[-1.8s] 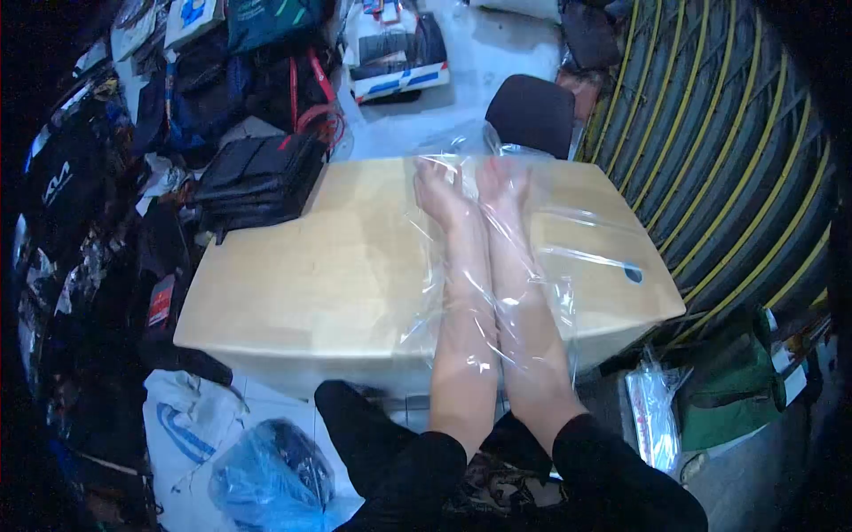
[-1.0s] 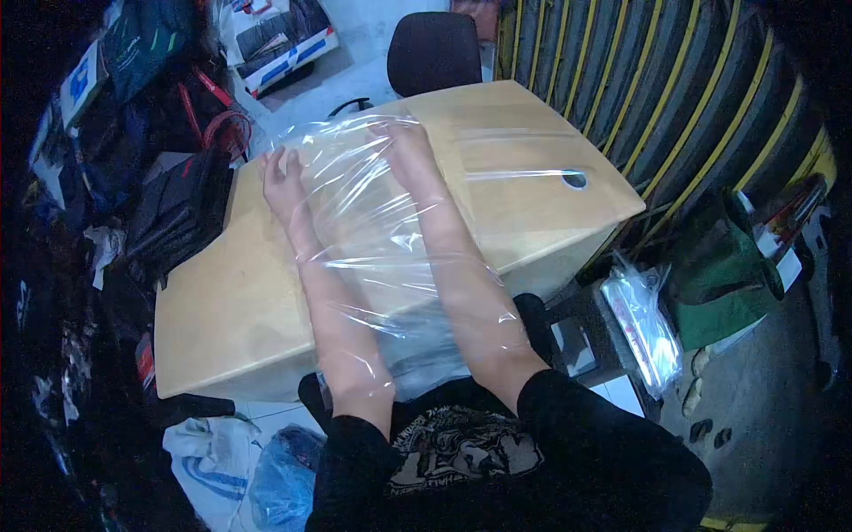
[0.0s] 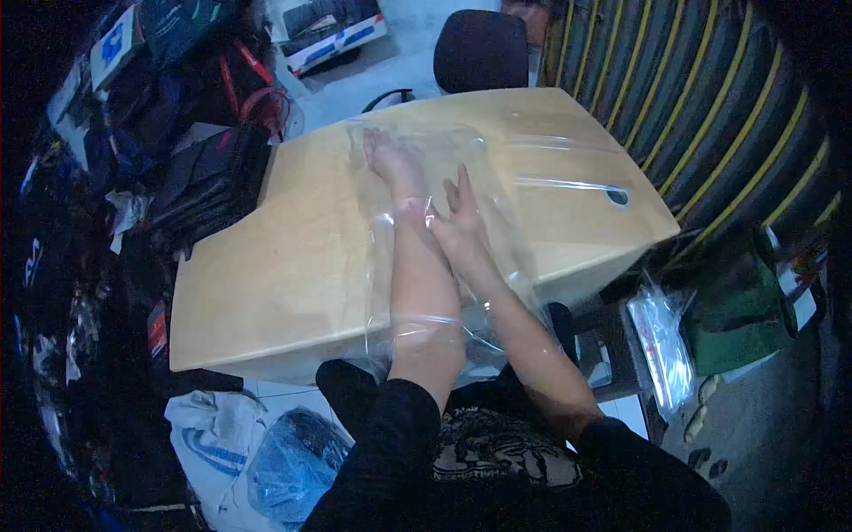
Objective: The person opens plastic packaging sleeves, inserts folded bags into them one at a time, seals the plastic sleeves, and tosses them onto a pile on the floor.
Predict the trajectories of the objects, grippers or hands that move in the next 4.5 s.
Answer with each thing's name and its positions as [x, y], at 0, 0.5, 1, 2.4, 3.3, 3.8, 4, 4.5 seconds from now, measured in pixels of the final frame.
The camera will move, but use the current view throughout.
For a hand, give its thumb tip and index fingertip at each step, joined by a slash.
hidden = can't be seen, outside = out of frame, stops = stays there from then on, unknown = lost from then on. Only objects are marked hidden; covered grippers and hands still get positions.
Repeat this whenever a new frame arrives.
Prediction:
clear plastic sleeve: [442, 239] [445, 187] [432, 201] [440, 186] [440, 186] [440, 186] [440, 186] [427, 202]
black ViewSonic bag: [213, 176] [213, 176] [213, 176] [229, 223] [218, 349] [140, 268] [242, 184] [611, 211]
left hand: [366, 137]/[367, 133] [457, 203]/[437, 176] [402, 257]/[400, 218] [181, 261]/[197, 251] [190, 409]/[172, 409] [125, 365]/[88, 311] [117, 283]/[91, 234] [403, 263]/[401, 247]
right hand: [415, 205]/[463, 170] [384, 107]/[427, 91] [430, 281]/[418, 252] [251, 268]/[223, 236] [193, 340]/[191, 311] [124, 364]/[107, 288] [112, 179]/[125, 154] [658, 340]/[615, 283]

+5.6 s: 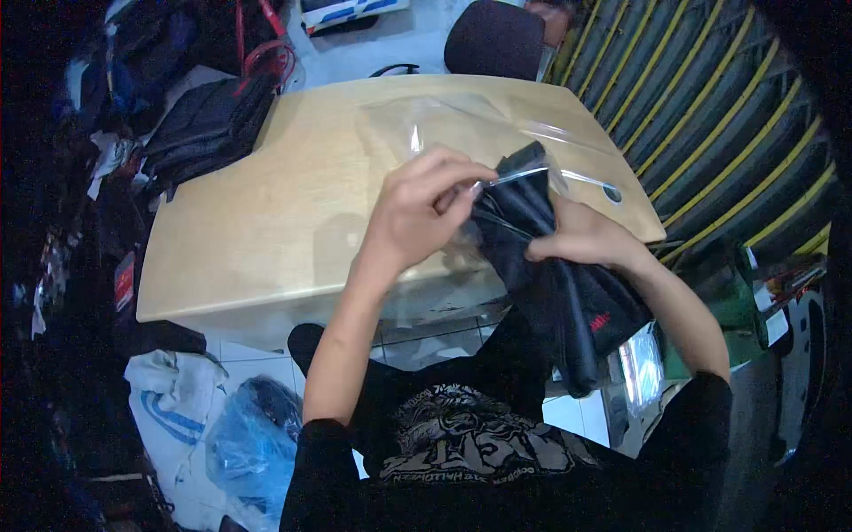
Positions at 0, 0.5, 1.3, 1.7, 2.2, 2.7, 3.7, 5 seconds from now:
clear plastic sleeve: [453, 160] [419, 146] [422, 162] [461, 199] [454, 206] [448, 221] [444, 236] [459, 259]
black ViewSonic bag: [559, 273] [471, 244] [474, 228] [466, 168] [446, 161] [451, 165] [445, 187] [461, 213]
left hand: [471, 191]/[488, 176] [428, 231]/[436, 216] [453, 244]/[453, 234] [495, 321]/[507, 302] [429, 330]/[454, 293] [420, 383]/[440, 356] [419, 127]/[403, 113] [405, 348]/[403, 335]
right hand: [534, 248]/[531, 187] [506, 197]/[513, 182] [532, 307]/[516, 298] [501, 204]/[481, 211] [490, 300]/[485, 271] [501, 149]/[498, 126] [449, 117]/[467, 103] [571, 310]/[564, 312]

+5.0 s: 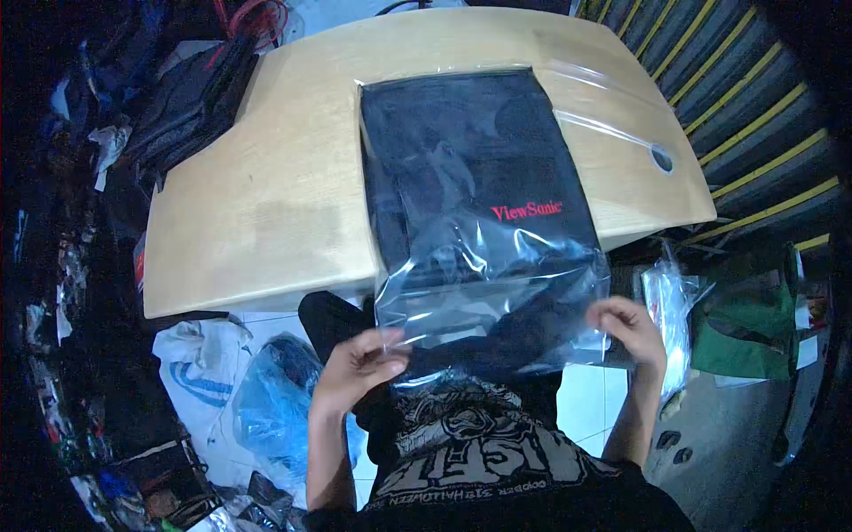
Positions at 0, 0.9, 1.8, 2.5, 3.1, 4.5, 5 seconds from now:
clear plastic sleeve: [479, 219] [474, 219] [271, 433] [292, 519] hidden hidden hidden
black ViewSonic bag: [473, 180] [467, 191] [264, 405] [295, 509] hidden hidden hidden
clear plastic sleeve: [606, 120] [606, 120] hidden hidden hidden [600, 141] [536, 154]
left hand: [398, 353]/[399, 333] [377, 306]/[390, 309] [284, 489]/[291, 468] outside outside [588, 233]/[589, 197] [487, 265]/[488, 258]
right hand: [601, 310]/[593, 308] [587, 278]/[576, 288] [311, 400]/[293, 381] [240, 495]/[250, 493] [220, 475]/[227, 469] [600, 228]/[614, 180] [562, 249]/[558, 236]

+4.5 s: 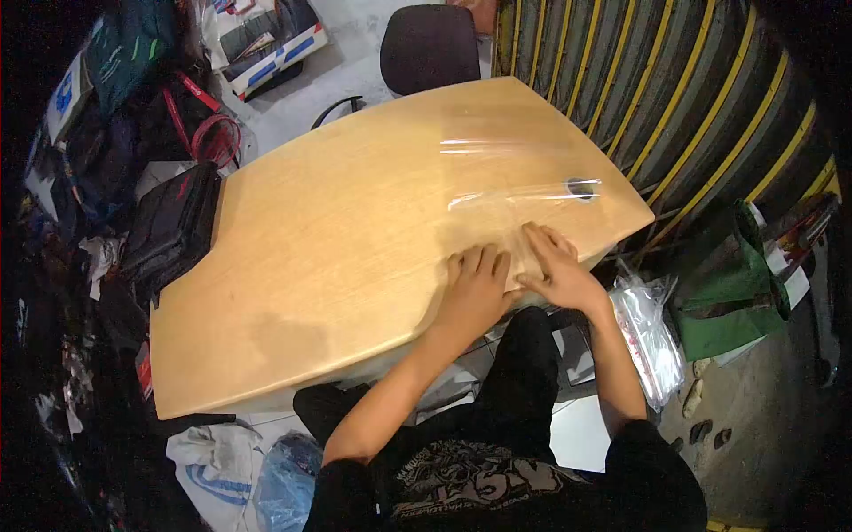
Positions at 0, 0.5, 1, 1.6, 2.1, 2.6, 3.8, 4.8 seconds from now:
clear plastic sleeve: [513, 199] [443, 243] [454, 269] [487, 284] [505, 325] [549, 345] [576, 266] [460, 234]
left hand: [510, 289]/[501, 258] [420, 341]/[418, 335] [358, 233]/[355, 244] [547, 402]/[554, 390] [604, 436]/[622, 420] [598, 468]/[608, 456] [491, 381]/[499, 369] [433, 278]/[394, 251]
right hand: [522, 280]/[525, 234] [483, 311]/[473, 302] [517, 343]/[497, 329] [539, 247]/[539, 215] [548, 282]/[557, 247] [577, 314]/[593, 273] [562, 88]/[577, 90] [487, 96]/[493, 108]

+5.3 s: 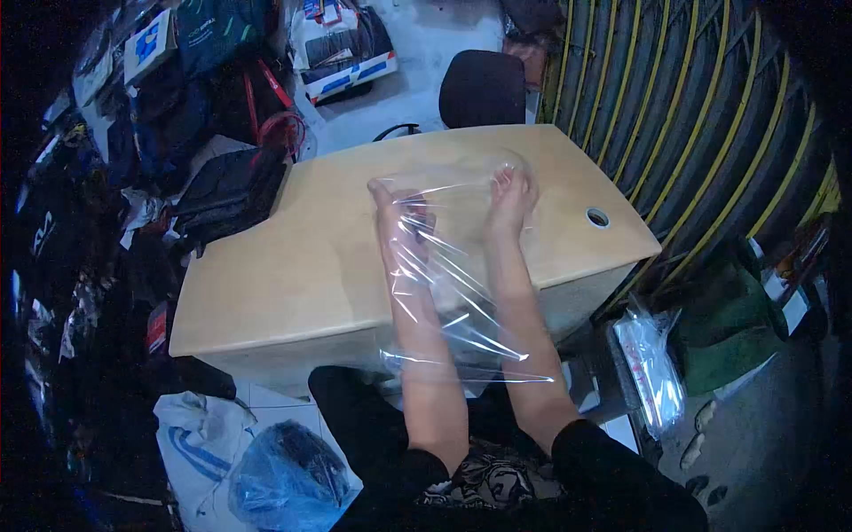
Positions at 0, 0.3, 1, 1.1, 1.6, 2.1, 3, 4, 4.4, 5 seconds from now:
clear plastic sleeve: [459, 266] [451, 264] [432, 264] [424, 266] [426, 266] [447, 234] [418, 223] [397, 209] stops
black ViewSonic bag: [229, 186] [229, 186] [229, 186] [229, 186] [229, 186] [229, 186] [229, 186] [216, 189] [216, 233] [250, 380]
left hand: [379, 178]/[408, 180] [388, 176]/[375, 163] [351, 166]/[347, 154] [334, 177]/[334, 163] [309, 191]/[311, 173] [387, 218]/[357, 202] [425, 293]/[400, 258] [224, 330]/[234, 321] [180, 267]/[198, 264] [210, 416]/[206, 403]
right hand: [519, 164]/[518, 164] [501, 167]/[477, 162] [459, 170]/[468, 159] [444, 175]/[455, 158] [404, 227]/[422, 190] [395, 156]/[404, 151] [372, 154]/[406, 138] [235, 217]/[223, 190] [240, 262]/[223, 247] [209, 326]/[226, 325]

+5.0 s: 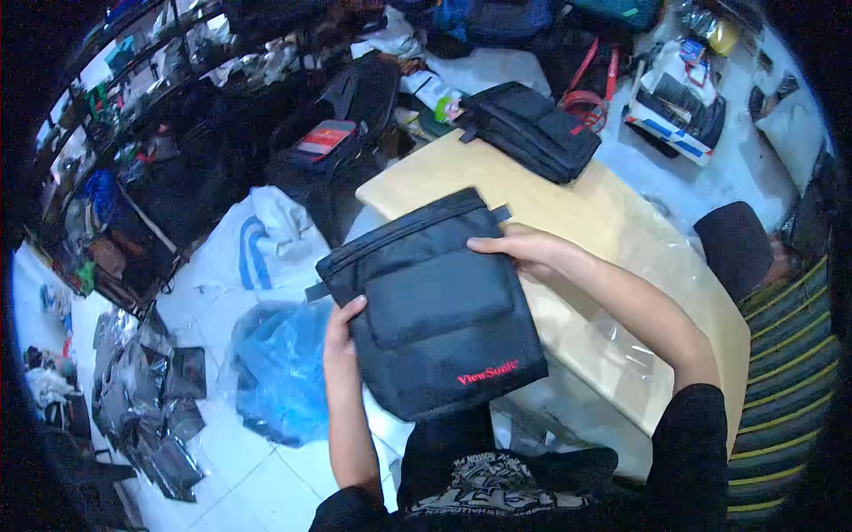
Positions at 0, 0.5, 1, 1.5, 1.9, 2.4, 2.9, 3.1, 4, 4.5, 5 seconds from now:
clear plastic sleeve: [639, 299] [639, 299] [639, 299] [639, 299] [649, 293] [665, 284] [636, 257] [618, 260] [640, 328] [623, 382] [615, 373]
black ViewSonic bag: [433, 306] [428, 263] [557, 234] [664, 471] [625, 441] [652, 422] [623, 379] [621, 380] [658, 355] [659, 348] [655, 343]
left hand: [360, 300]/[359, 277] [395, 322]/[371, 308] [519, 419]/[544, 349] [629, 353]/[657, 329] [671, 338]/[674, 330] [694, 357]/[702, 346] [661, 358]/[657, 352] [636, 356]/[631, 351] [641, 440]/[668, 437] [599, 494]/[628, 490] [551, 451]/[584, 438]
right hand: [474, 243]/[474, 248] [472, 316]/[498, 271] [542, 442]/[643, 305] [670, 507]/[697, 456] [645, 464]/[642, 419] [675, 411]/[690, 367] [689, 339]/[706, 324] [668, 371]/[669, 354] [673, 403]/[656, 390] [678, 398]/[662, 382] [641, 388]/[632, 383]

